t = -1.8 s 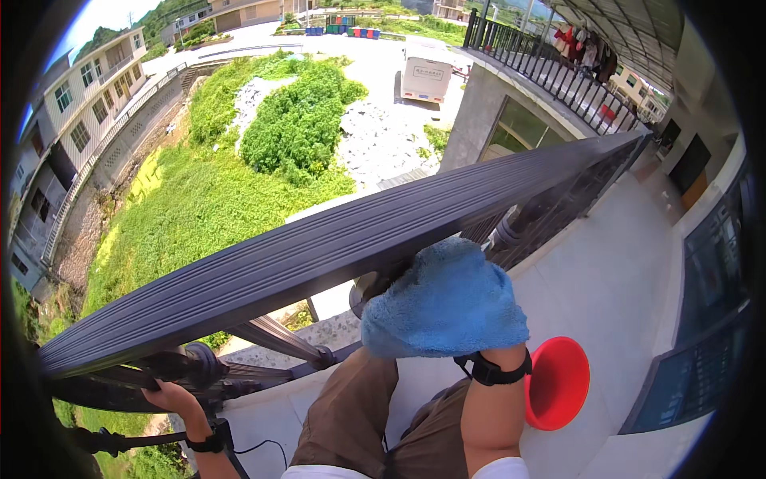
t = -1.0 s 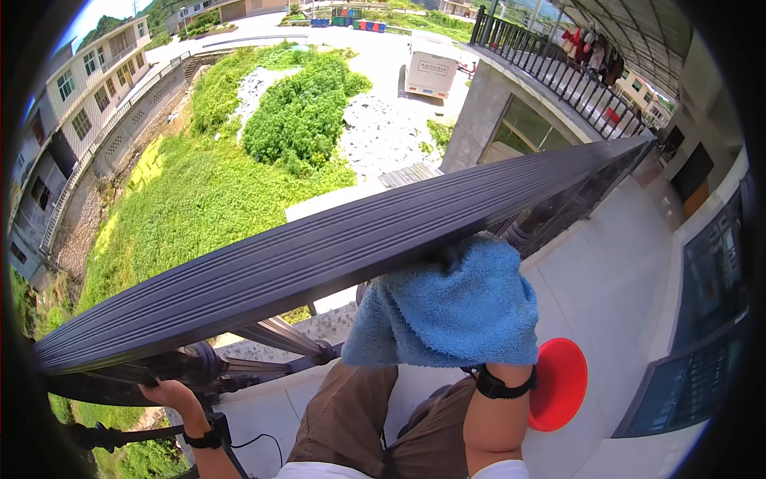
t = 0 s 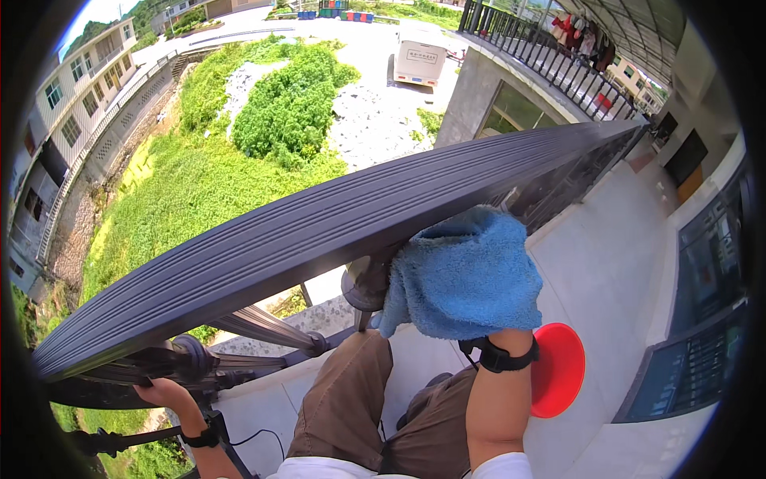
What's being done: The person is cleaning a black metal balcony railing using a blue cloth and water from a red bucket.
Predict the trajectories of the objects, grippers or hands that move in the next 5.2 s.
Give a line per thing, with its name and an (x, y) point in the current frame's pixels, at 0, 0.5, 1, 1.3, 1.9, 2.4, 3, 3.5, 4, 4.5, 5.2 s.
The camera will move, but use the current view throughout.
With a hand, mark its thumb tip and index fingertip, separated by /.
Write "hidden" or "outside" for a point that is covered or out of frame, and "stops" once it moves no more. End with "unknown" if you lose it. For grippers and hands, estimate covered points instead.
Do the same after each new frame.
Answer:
blue cloth: (463, 275) (467, 278) (460, 285) (454, 283) (453, 282) (445, 289) (440, 291) (454, 282) (429, 313) (421, 330) (458, 303)
right hand: (500, 271)/(490, 243) (494, 268)/(494, 239) (480, 273)/(484, 245) (462, 276)/(468, 247) (422, 278)/(427, 246) (421, 282)/(425, 253) (415, 285)/(418, 258) (450, 281)/(454, 261) (392, 303)/(391, 277) (402, 312)/(406, 290) (456, 301)/(462, 288)

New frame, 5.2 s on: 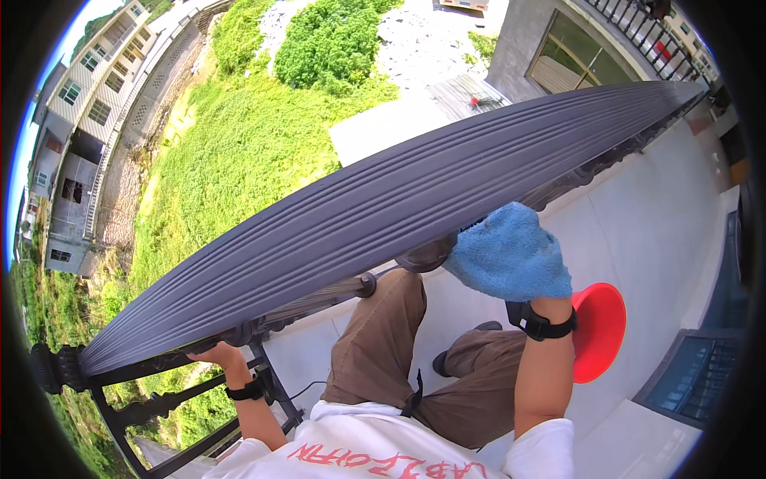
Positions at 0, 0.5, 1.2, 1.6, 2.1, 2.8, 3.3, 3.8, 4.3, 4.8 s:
blue cloth: (509, 254) (484, 248) (487, 233) (494, 244) (460, 279) (491, 261) (475, 258) (477, 251) (437, 270) (460, 255)
left hand: (193, 323)/(179, 322) (191, 325)/(181, 324) (200, 326)/(192, 321) (202, 319)/(199, 320) (199, 322)/(201, 323) (199, 320)/(196, 315) (203, 322)/(204, 324) (203, 319)/(203, 317) (198, 319)/(198, 317) (197, 320)/(196, 315)
right hand: (508, 252)/(514, 236) (441, 245)/(437, 218) (447, 216)/(451, 193) (460, 226)/(466, 202) (465, 264)/(461, 234) (474, 237)/(478, 209) (469, 209)/(475, 184) (478, 220)/(484, 198) (400, 273)/(410, 226) (439, 225)/(451, 177)

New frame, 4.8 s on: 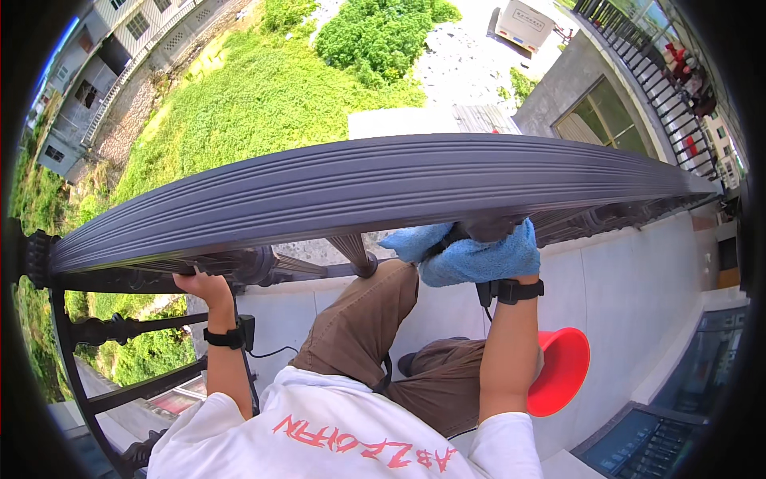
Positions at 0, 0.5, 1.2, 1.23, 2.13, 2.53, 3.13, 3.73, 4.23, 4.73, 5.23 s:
blue cloth: (474, 259) (488, 263) (489, 257) (489, 258) (502, 251) (504, 257) (499, 254) (475, 243) (475, 249) (509, 249) (501, 270)
left hand: (188, 249)/(187, 244) (193, 247)/(191, 246) (189, 248)/(189, 247) (189, 248)/(189, 247) (196, 251)/(189, 248) (196, 250)/(191, 246) (206, 251)/(196, 242) (198, 244)/(198, 242) (196, 242)/(199, 242) (194, 243)/(196, 242) (207, 252)/(204, 250)
right hand: (463, 226)/(486, 188) (469, 256)/(499, 217) (484, 245)/(516, 210) (484, 244)/(514, 208) (511, 215)/(539, 196) (513, 230)/(528, 210) (498, 232)/(510, 206) (483, 221)/(490, 200) (451, 240)/(455, 215) (528, 241)/(524, 222) (489, 249)/(511, 211)

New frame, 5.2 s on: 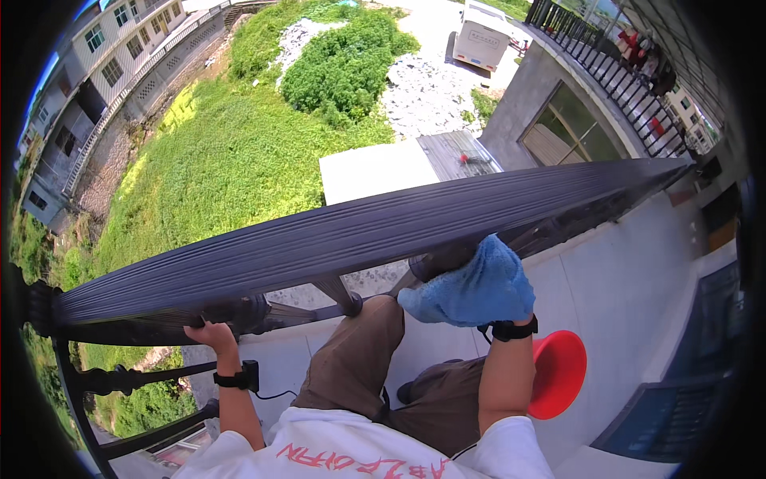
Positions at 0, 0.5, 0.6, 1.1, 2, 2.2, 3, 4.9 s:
blue cloth: (479, 291) (423, 298) (413, 303) (413, 279) (409, 277) (408, 279) (410, 287) (452, 285)
left hand: (200, 305)/(197, 303) (200, 306)/(197, 304) (200, 307)/(196, 304) (193, 298)/(192, 294) (179, 279)/(180, 281) (159, 284)/(161, 285) (339, 320)/(314, 313) (343, 245)/(338, 268)
right hand: (464, 274)/(480, 236) (396, 291)/(415, 256) (383, 296)/(400, 261) (382, 264)/(378, 239) (384, 257)/(390, 247) (380, 268)/(381, 253) (383, 278)/(379, 266) (482, 268)/(463, 262)

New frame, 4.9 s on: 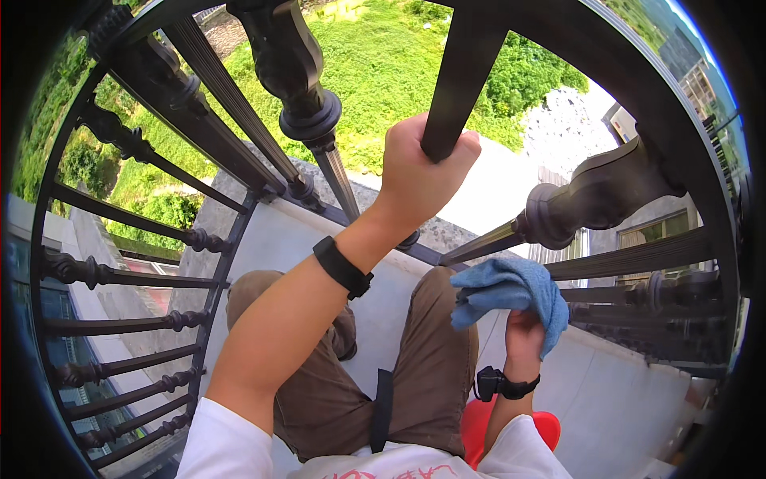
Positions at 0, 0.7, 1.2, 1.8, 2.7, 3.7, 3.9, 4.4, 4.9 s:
blue cloth: (515, 291) (465, 262) (460, 278) (448, 289) (423, 267) (459, 281) (458, 314) (645, 341) (631, 279)
left hand: (473, 141)/(450, 161) (473, 138)/(460, 159) (473, 145)/(460, 158) (466, 142)/(458, 154) (475, 140)/(463, 154) (474, 147)/(458, 159) (468, 150)/(457, 157) (450, 139)/(440, 146) (451, 142)/(438, 151)
right hand: (553, 296)/(540, 277) (450, 254)/(447, 248) (452, 266)/(452, 256) (442, 286)/(450, 276) (430, 285)/(433, 268) (464, 300)/(467, 280) (465, 319)/(467, 309) (631, 306)/(656, 285) (642, 233)/(679, 210)

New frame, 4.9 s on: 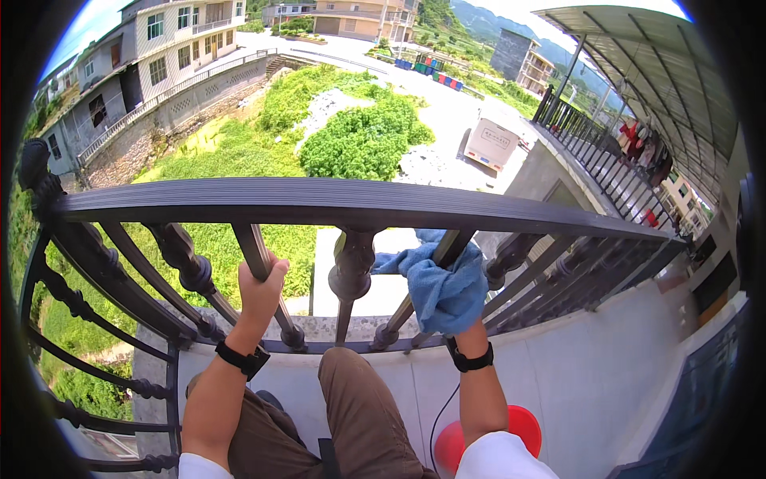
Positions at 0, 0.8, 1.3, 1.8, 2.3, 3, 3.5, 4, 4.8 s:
blue cloth: (443, 283) (392, 233) (551, 238) (442, 257) (403, 248) (420, 246) (426, 248) (434, 240) (405, 280)
left hand: (282, 261)/(276, 271) (277, 256)/(268, 264) (274, 261)/(265, 268) (274, 260)/(266, 269) (261, 253)/(253, 259) (255, 257)/(246, 265) (272, 253)/(263, 260) (277, 256)/(268, 264) (277, 258)/(270, 266)
right hand: (433, 249)/(456, 213) (442, 234)/(423, 186) (561, 234)/(563, 207) (460, 246)/(492, 232) (425, 231)/(435, 206) (429, 219)/(438, 189) (426, 241)/(446, 220) (446, 231)/(461, 222) (422, 276)/(431, 261)

